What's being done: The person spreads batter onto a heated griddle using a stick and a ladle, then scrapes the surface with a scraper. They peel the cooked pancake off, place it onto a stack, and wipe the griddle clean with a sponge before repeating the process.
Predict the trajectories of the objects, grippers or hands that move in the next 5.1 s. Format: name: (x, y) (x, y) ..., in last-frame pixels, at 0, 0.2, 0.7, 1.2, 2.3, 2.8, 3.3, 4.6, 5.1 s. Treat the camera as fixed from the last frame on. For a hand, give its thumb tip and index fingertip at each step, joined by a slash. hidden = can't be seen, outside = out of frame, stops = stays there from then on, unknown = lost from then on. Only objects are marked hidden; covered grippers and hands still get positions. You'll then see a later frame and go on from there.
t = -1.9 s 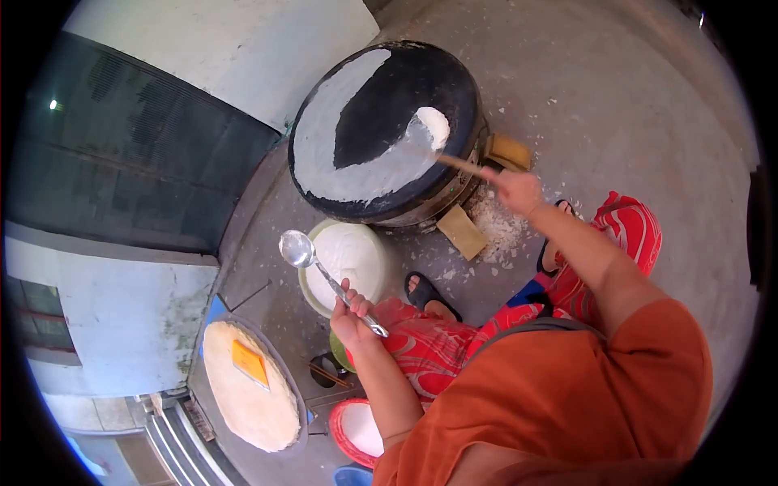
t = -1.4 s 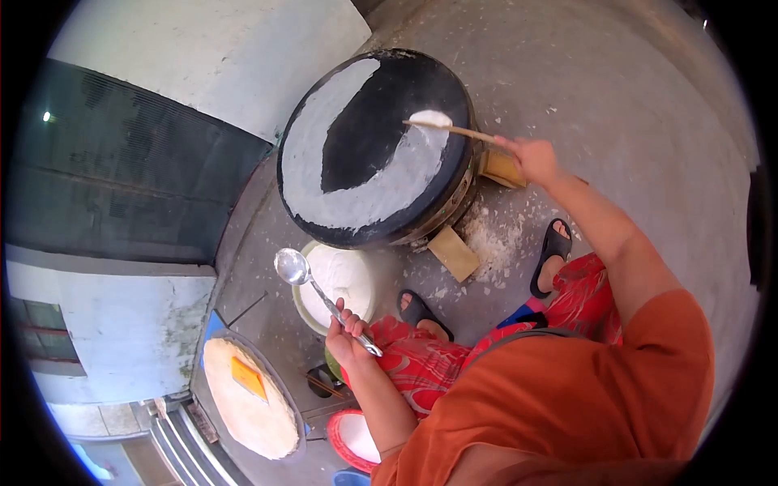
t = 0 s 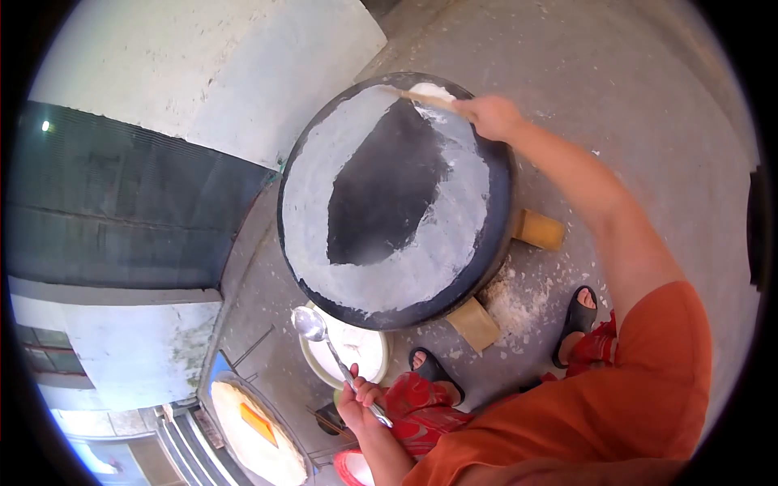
wooden spreading stick: (452, 106) (500, 98) (459, 117) (424, 143) (405, 193) (406, 197) (389, 229) (397, 259) (438, 200)
metal ladle: (338, 361) (333, 361) (333, 367) (332, 381) hidden hidden (325, 395) stops
left hand: (347, 381)/(353, 366) (341, 384)/(348, 370) (342, 388)/(349, 374) (340, 401)/(346, 387) unknown
right hand: (486, 119)/(457, 107) (539, 110)/(511, 97) (478, 120)/(466, 112) (443, 154)/(437, 147) (431, 194)/(423, 185) (428, 205)/(418, 199) (410, 232)/(402, 225) (434, 272)/(426, 254) (472, 228)/(460, 209)

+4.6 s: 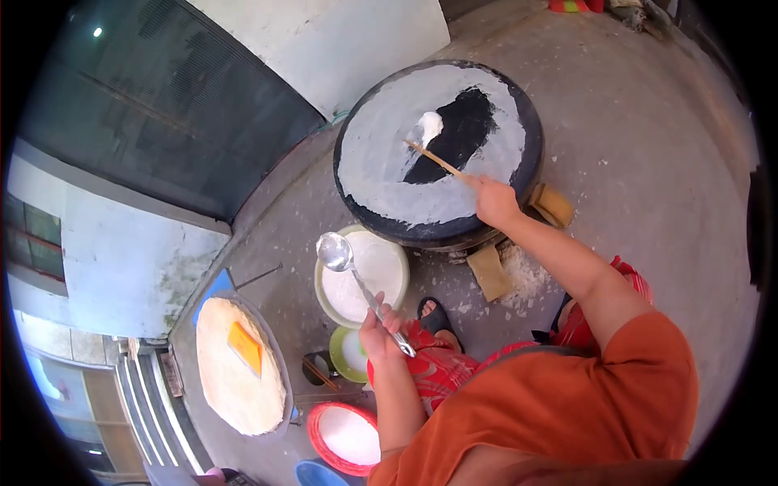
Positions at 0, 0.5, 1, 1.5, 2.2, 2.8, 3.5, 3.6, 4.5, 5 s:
wooden spreading stick: (455, 171) (491, 138) (515, 121) (521, 132) (484, 163) (458, 176) (469, 200) (478, 186) (498, 186) (542, 146)
right hand: (482, 187)/(478, 172) (512, 162)/(505, 149) (534, 152)/(530, 139) (540, 142)/(532, 141) (500, 170)/(493, 165) (479, 182)/(471, 176) (492, 219)/(481, 203) (497, 215)/(486, 197) (521, 216)/(512, 197) (553, 162)/(549, 154)

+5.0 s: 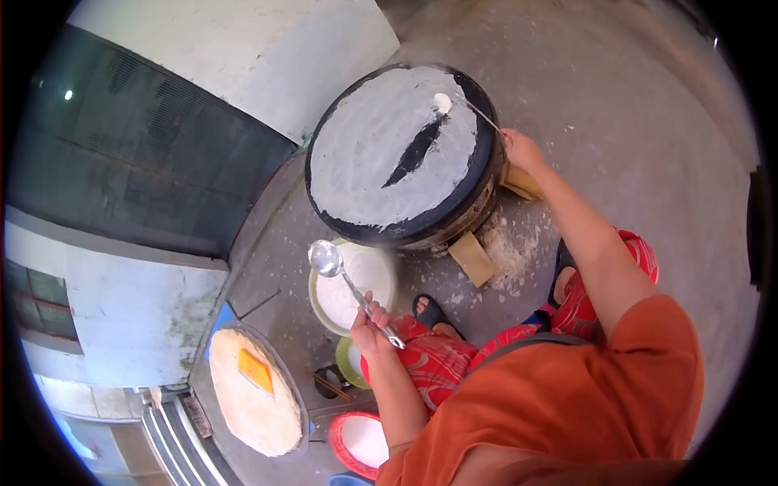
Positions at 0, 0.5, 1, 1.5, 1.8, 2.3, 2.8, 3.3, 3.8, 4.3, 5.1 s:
wooden spreading stick: (494, 125) (479, 159) (451, 182) (469, 187) (439, 219) (474, 179) (496, 164) (511, 165) (505, 182) (461, 220) (484, 223)
metal ladle: (354, 290) (356, 288) (356, 290) (353, 291) (355, 292) (355, 296) (354, 295) (355, 291) (377, 274) (409, 230) (326, 296)
left hand: (359, 307)/(367, 293) (362, 305)/(370, 291) (359, 307)/(368, 294) (355, 311)/(366, 297) (357, 311)/(367, 299) (356, 314)/(366, 301) (356, 313)/(366, 301) (358, 309)/(369, 297) (386, 304)/(393, 293) (420, 250)/(427, 251) (321, 321)/(337, 312)
right hand: (507, 138)/(503, 131) (490, 163)/(485, 158) (474, 187)/(468, 181) (489, 188)/(477, 184) (471, 232)/(452, 216) (505, 209)/(491, 190) (524, 196)/(519, 178) (532, 177)/(525, 173) (516, 206)/(511, 197) (487, 237)/(481, 230) (495, 232)/(489, 222)

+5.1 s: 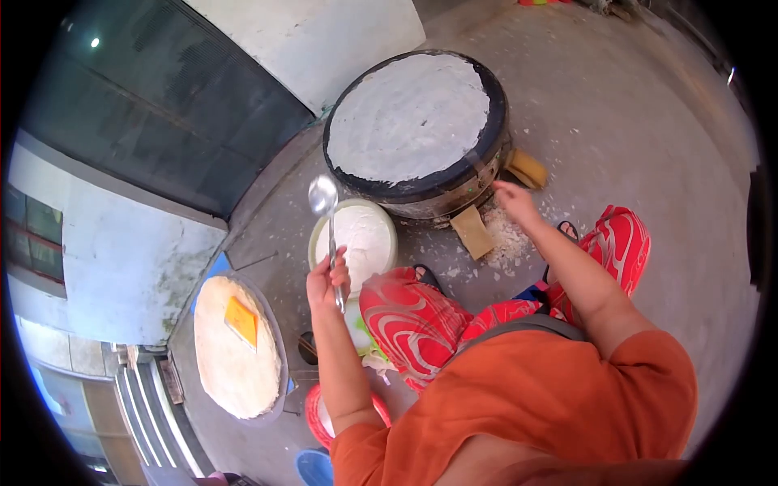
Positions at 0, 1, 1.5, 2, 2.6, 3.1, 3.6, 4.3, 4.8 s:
wooden spreading stick: (489, 185) (473, 170) (481, 165) (454, 154) (417, 133) (431, 128) (399, 138) (418, 144) (483, 124)
metal ladle: (332, 237) (360, 271) stops
left hand: (325, 255)/(342, 248) (329, 264)/(330, 256) (358, 198)/(359, 189) (402, 175)/(405, 169) (406, 168)/(412, 162) (403, 168)/(409, 162) (398, 166)/(405, 160) stops
right hand: (498, 193)/(493, 185) (484, 184)/(477, 169) (491, 186)/(484, 176) (479, 182)/(471, 163) (431, 144)/(423, 141) (445, 139)/(438, 134) (409, 143)/(404, 141) (431, 148)/(421, 146) (509, 148)/(501, 138)

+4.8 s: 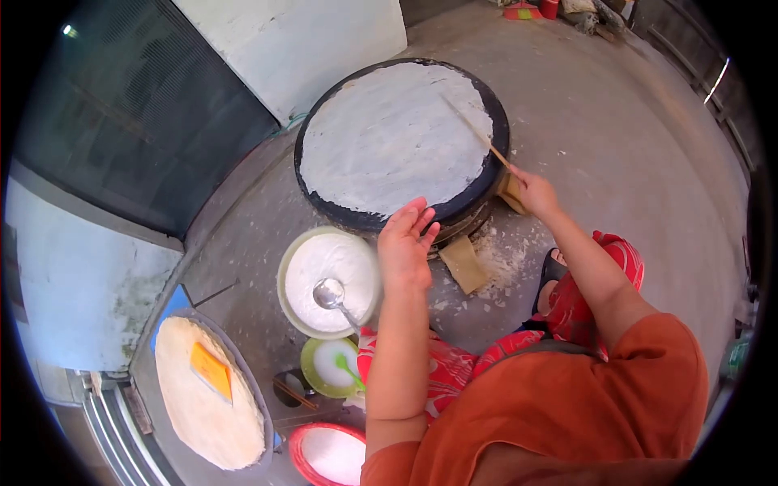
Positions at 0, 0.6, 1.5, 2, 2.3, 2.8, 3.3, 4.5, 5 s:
wooden spreading stick: (496, 153) (509, 196) (504, 136) (482, 176) (376, 271) (367, 279) (362, 272) stops
yellow scraper: (212, 371) (212, 371) (212, 371) (212, 371) (212, 371) (212, 371) (207, 371) (510, 128) (480, 68)
left hand: (412, 210)/(417, 202) (412, 208)/(419, 201) (418, 207)/(424, 202) (417, 212)/(420, 205) (415, 212)/(418, 204) (345, 231)/(350, 216) (224, 368)/(224, 370) (364, 371)/(340, 355) (371, 315)/(357, 302)
right hand: (521, 182)/(512, 168) (537, 227)/(525, 216) (522, 167)/(518, 159) (508, 199)/(496, 187) (410, 282)/(399, 266) (439, 307)/(429, 294) (491, 300)/(486, 296) (519, 125)/(527, 109) (489, 64)/(497, 52)

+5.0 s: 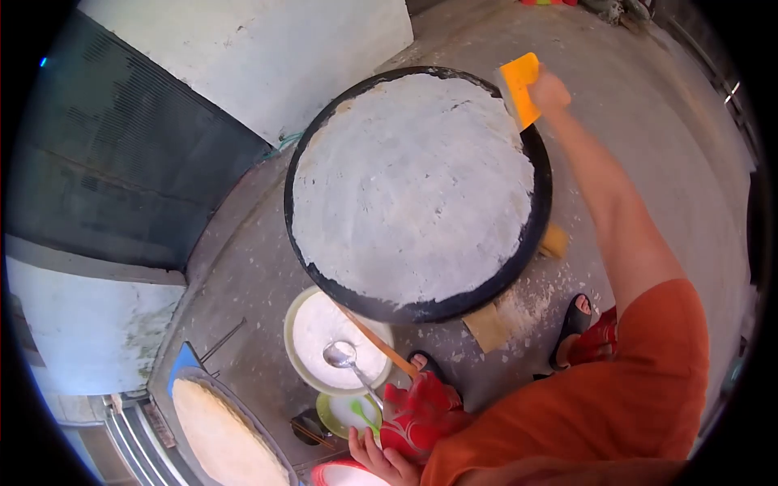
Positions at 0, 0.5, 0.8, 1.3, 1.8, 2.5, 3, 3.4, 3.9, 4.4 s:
yellow scraper: (519, 91) (428, 54) (339, 85) (307, 296) (441, 311) (496, 333) (476, 350) (465, 338) (426, 343) (411, 258)
large thin white pancake: (413, 187) (413, 187) (413, 187) (413, 187) (413, 187) (413, 187) (413, 187) (406, 174) (408, 164) (405, 150)
left hand: (386, 448)/(372, 430) (368, 406)/(356, 392) (363, 403)/(353, 392) (373, 423)/(356, 408) (388, 461)/(375, 448) (406, 464)/(395, 452) (397, 405)/(375, 394) (395, 293)/(392, 277) (380, 252)/(377, 250) (372, 208)/(370, 204)
right hand: (530, 86)/(539, 67) (446, 51)/(438, 30) (353, 69)/(334, 63) (287, 287)/(287, 293) (476, 306)/(470, 280) (507, 331)/(520, 310) (503, 339)/(487, 338) (497, 330)/(484, 325) (443, 342)/(434, 335) (428, 262)/(424, 258)

